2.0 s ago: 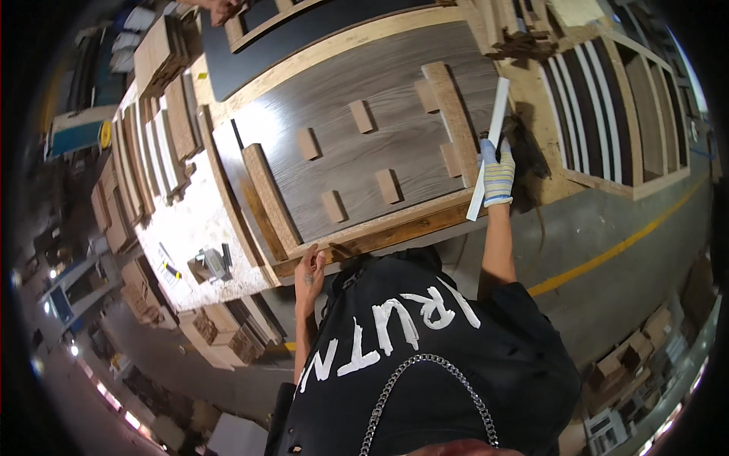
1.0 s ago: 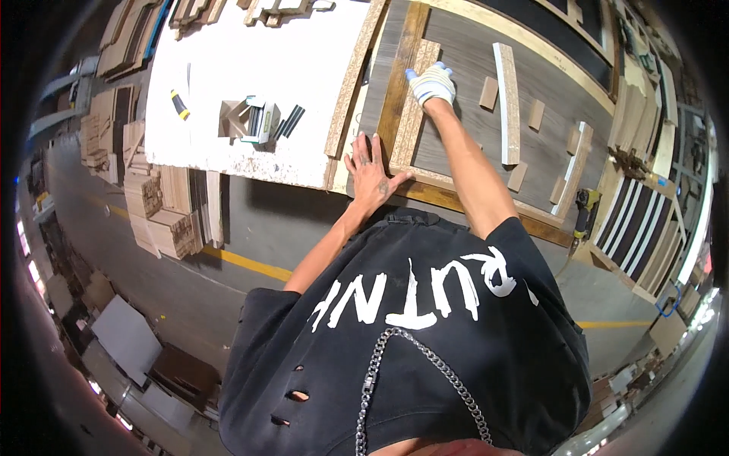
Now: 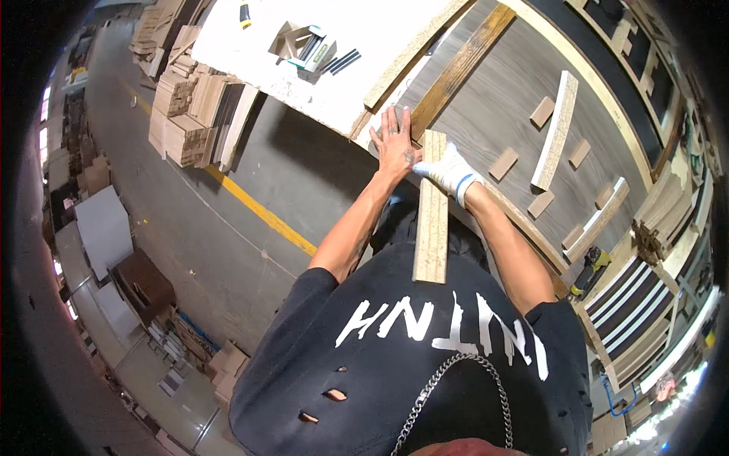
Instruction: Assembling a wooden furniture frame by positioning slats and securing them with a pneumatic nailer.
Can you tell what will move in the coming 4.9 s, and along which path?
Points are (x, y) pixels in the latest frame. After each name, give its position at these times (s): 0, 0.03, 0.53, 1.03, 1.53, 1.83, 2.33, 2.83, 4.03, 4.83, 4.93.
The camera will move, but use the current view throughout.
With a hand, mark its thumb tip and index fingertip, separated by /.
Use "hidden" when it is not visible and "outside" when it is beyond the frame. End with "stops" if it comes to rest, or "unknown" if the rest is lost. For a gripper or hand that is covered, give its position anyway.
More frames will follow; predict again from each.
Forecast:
plain particleboard slat: (432, 205) (436, 208) (470, 183) (522, 153) (496, 182) (496, 197) (521, 170) (524, 129) stops
long thin particleboard rail: (507, 207) (507, 207) (507, 207) (507, 207) (507, 207) (521, 218) (508, 204) (524, 221) stops
left hand: (429, 149)/(405, 109) (429, 150)/(405, 109) (431, 155)/(412, 107) (430, 156)/(413, 109) (447, 167)/(453, 146) (448, 172)/(451, 150) (451, 160)/(451, 141) (448, 159)/(449, 155) (439, 162)/(444, 157) stops
right hand: (417, 166)/(451, 141) (419, 167)/(447, 145) (460, 188)/(463, 146) (500, 152)/(482, 140) (483, 186)/(487, 166) (481, 199)/(491, 186) (507, 133)/(497, 144) (460, 169)/(469, 148) (447, 176)/(457, 156) stops

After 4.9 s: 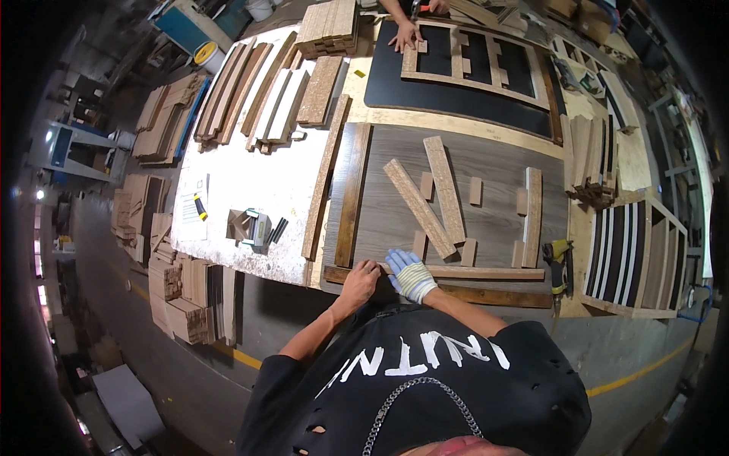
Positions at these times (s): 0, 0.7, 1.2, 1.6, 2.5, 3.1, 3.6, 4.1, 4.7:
left hand: (378, 273)/(376, 270) (341, 248)/(344, 252) (371, 266)/(368, 261) (372, 260)/(371, 259) (374, 263)/(374, 258) (373, 272)/(372, 266) (370, 258)/(368, 257) (372, 272)/(369, 269) (360, 255)/(357, 254)

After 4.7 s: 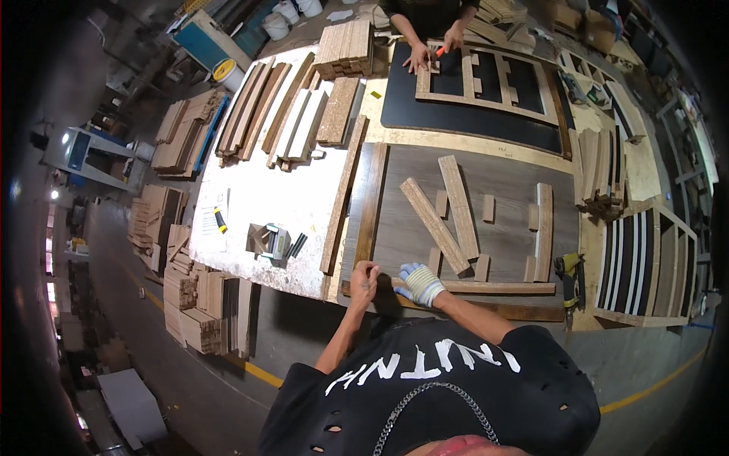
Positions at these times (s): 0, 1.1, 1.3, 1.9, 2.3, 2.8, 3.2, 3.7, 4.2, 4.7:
white-edged particleboard slat: (459, 206) (459, 206) (459, 206) (459, 206) (459, 206) (459, 206) (459, 206) (454, 206) (394, 216) (393, 232)
plain particleboard slat: (436, 226) (437, 212) (437, 216) (458, 226) (556, 231) (569, 197) stops
left hand: (379, 270)/(375, 269) (397, 279)/(389, 272) (399, 282)/(393, 278) (357, 259)/(370, 267) (254, 427)/(281, 438) (522, 440)/(546, 427) (372, 292)/(409, 290) (318, 264)/(334, 268) (265, 254)/(277, 259) (291, 247)/(303, 252)
right hand: (397, 290)/(404, 276) (444, 236)/(454, 214) (437, 225)/(442, 223) (458, 233)/(462, 233) (545, 244)/(569, 236) (560, 216)/(576, 214) (528, 215)/(539, 213) (447, 226)/(470, 201) (382, 236)/(411, 215) (380, 256)/(408, 235)

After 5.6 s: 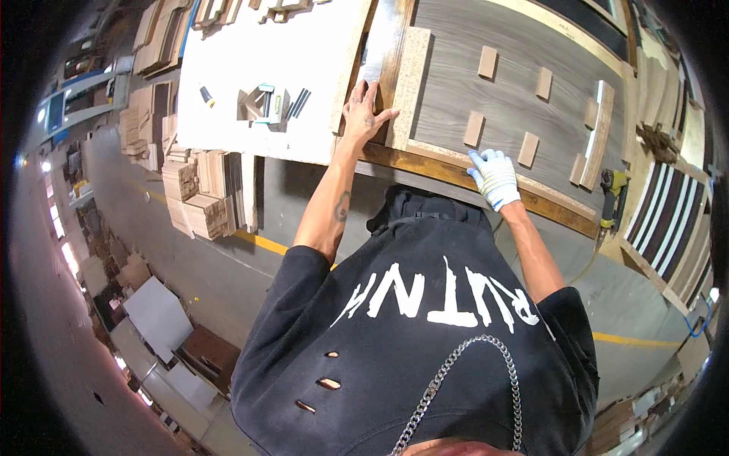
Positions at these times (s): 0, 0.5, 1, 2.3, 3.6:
white-edged particleboard slat: (408, 88) (414, 79) (415, 77) (417, 94) (424, 111)
long thin particleboard rail: (507, 176) (499, 174) (489, 169) (472, 168) (470, 174)
left hand: (399, 112)/(373, 81) (415, 106)/(407, 78) (415, 103)/(408, 76) (440, 57)/(429, 26) (440, 40)/(439, 25)
right hand: (472, 172)/(472, 154) (473, 173)/(474, 156) (473, 171)/(475, 156) (421, 161)/(432, 145) (411, 166)/(418, 150)

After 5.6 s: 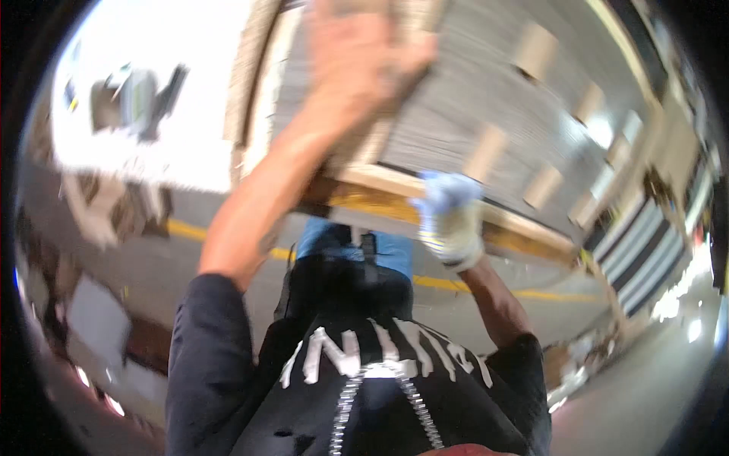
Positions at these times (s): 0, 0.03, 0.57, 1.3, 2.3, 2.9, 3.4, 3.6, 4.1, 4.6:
white-edged particleboard slat: (399, 74) (389, 74) (373, 87) (368, 116) (399, 110) (395, 120) (396, 117) (377, 101) (395, 30) (406, 42)
long thin particleboard rail: (473, 206) (455, 201) (422, 170) stops
yellow pneumatic nailer: hidden hidden (601, 214) (487, 231) hidden hidden hidden (455, 220) (566, 247) (594, 232)
left hand: (445, 40)/outside (428, 41)/outside (398, 35)/outside (419, 21)/outside (411, 25)/outside (407, 18)/outside (402, 12)/outside (402, 18)/outside (366, 59)/(347, 18) (441, 183)/(424, 151)
right hand: (421, 204)/(425, 181) (406, 204)/(409, 181) (588, 216)/(610, 202) (473, 264)/(474, 208) unknown

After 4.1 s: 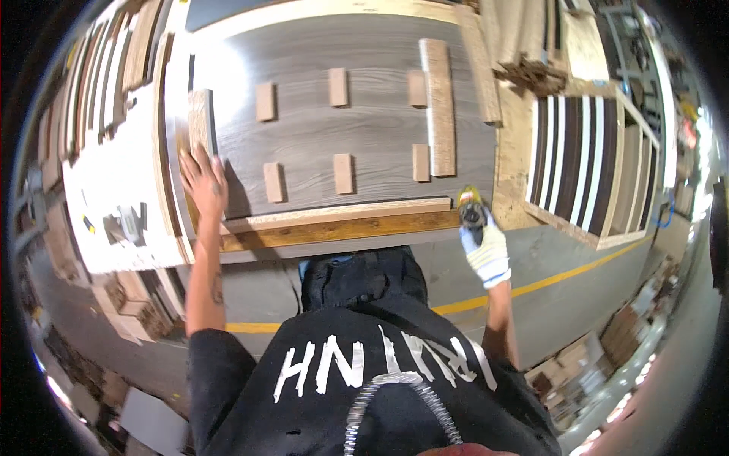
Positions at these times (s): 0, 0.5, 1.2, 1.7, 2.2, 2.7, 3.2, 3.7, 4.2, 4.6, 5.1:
white-edged particleboard slat: (439, 106) (439, 106) (441, 129) (450, 148) (440, 155) (443, 159) (446, 133) (450, 132) (434, 151) (439, 156) (434, 157)
yellow pneumatic nailer: (473, 213) (501, 183) stops
left hand: (220, 159)/(203, 143) (291, 210)/(266, 195) (292, 214)/(279, 205) (454, 128)/(454, 96) (448, 113)/(463, 94) (452, 114)/(462, 93) (452, 152)/(405, 96) (458, 148)/(451, 102) (459, 80)/(441, 44) (456, 81)/(443, 56) (456, 79)/(443, 55)
right hand: (462, 229)/(482, 203) (472, 147)/(487, 140) (422, 144)/(453, 117) (425, 147)/(452, 133) (447, 214)/(447, 200) (443, 226)/(445, 205) (449, 207)/(454, 201) (453, 220)/(451, 209) (449, 228)/(449, 202) stops

